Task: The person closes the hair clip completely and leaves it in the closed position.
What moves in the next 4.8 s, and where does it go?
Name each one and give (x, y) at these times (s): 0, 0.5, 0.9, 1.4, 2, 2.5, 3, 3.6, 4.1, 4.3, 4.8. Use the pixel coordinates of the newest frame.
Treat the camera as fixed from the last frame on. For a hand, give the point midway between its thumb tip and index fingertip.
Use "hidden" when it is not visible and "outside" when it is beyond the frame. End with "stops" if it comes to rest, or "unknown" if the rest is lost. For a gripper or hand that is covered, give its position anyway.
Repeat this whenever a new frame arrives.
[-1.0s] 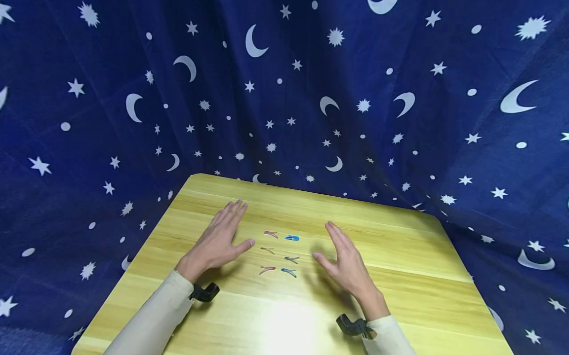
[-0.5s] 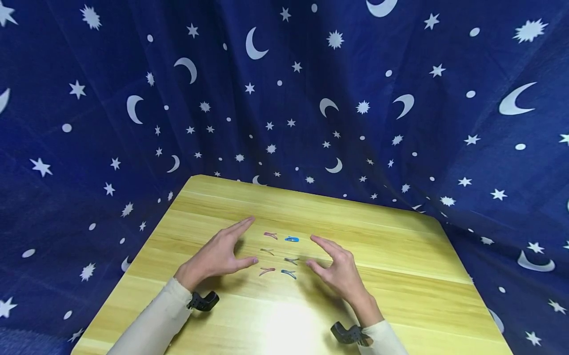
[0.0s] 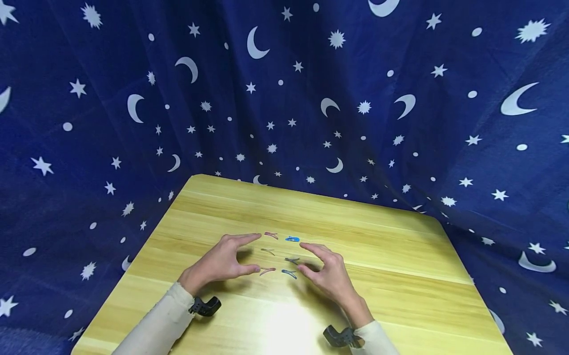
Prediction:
bright pink snap hair clip: (268, 270) (268, 270) (268, 270) (268, 270) (269, 269) (270, 269) (272, 264) (275, 254) stops
left hand: (265, 254) (270, 265) (271, 269) (271, 271) (273, 272) (273, 270) (274, 264) (276, 255) (277, 251) stops
right hand: (305, 259) (293, 265) (287, 270) (281, 271) (277, 271) (278, 270) (283, 263) (287, 256) stops

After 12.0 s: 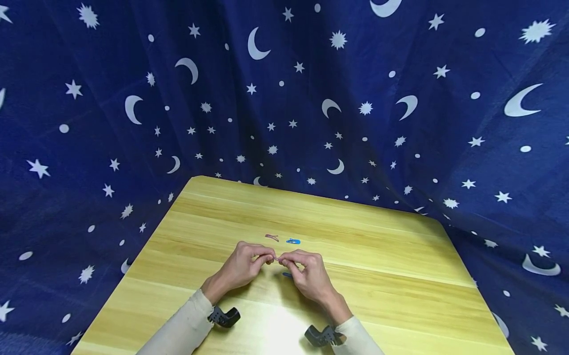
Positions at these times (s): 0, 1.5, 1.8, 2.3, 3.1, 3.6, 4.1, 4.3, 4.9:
bright pink snap hair clip: (276, 258) (269, 263) (264, 265) (258, 271) (253, 284) stops
left hand: (280, 262) (272, 266) (267, 268) (259, 274) (254, 287) (254, 290) (255, 288) (254, 285) (263, 269)
right hand: (286, 265) (278, 267) (274, 270) (266, 277) (262, 288) (261, 292) (262, 291) (262, 290) (275, 277)

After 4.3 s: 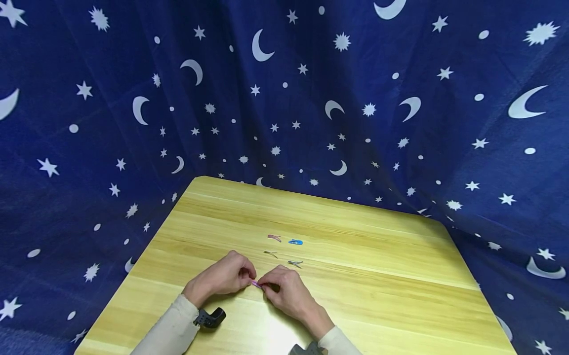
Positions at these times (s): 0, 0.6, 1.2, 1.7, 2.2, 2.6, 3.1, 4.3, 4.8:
left hand: (257, 285) (266, 270) (275, 265) (284, 265) (291, 268) (294, 271) (295, 275) (298, 278) (300, 279)
right hand: (265, 290) (277, 277) (297, 266) (305, 267) (309, 272) (306, 276) (303, 279) stops

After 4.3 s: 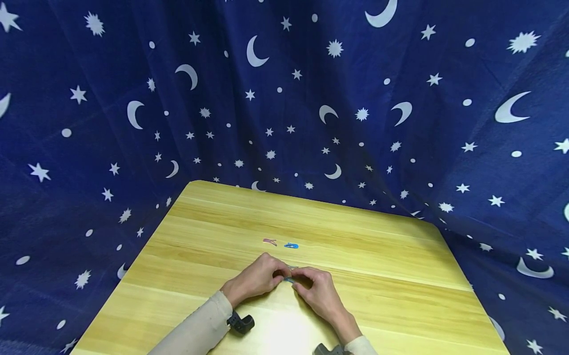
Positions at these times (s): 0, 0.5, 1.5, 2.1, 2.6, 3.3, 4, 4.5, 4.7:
blue snap hair clip: (288, 280) (289, 280) (292, 272) stops

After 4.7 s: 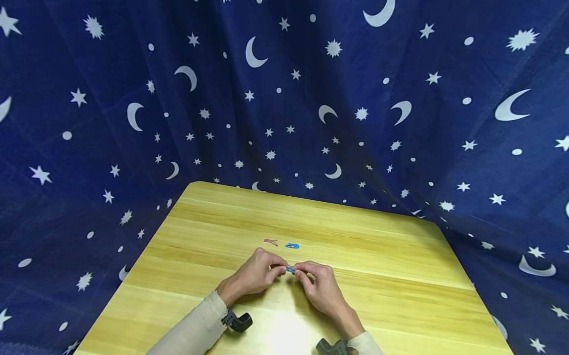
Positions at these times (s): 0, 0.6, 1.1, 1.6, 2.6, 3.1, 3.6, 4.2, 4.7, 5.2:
blue snap hair clip: (291, 269) (290, 270) (290, 271) (290, 273) (288, 283) (286, 292) stops
left hand: (293, 274) (293, 275) (293, 274) (294, 275) (291, 287) (288, 295) (287, 301) (287, 301) (288, 296) (283, 280)
right hand: (299, 275) (298, 276) (298, 276) (298, 276) (297, 288) (294, 296) (295, 303) (294, 302) (292, 299) (292, 283)

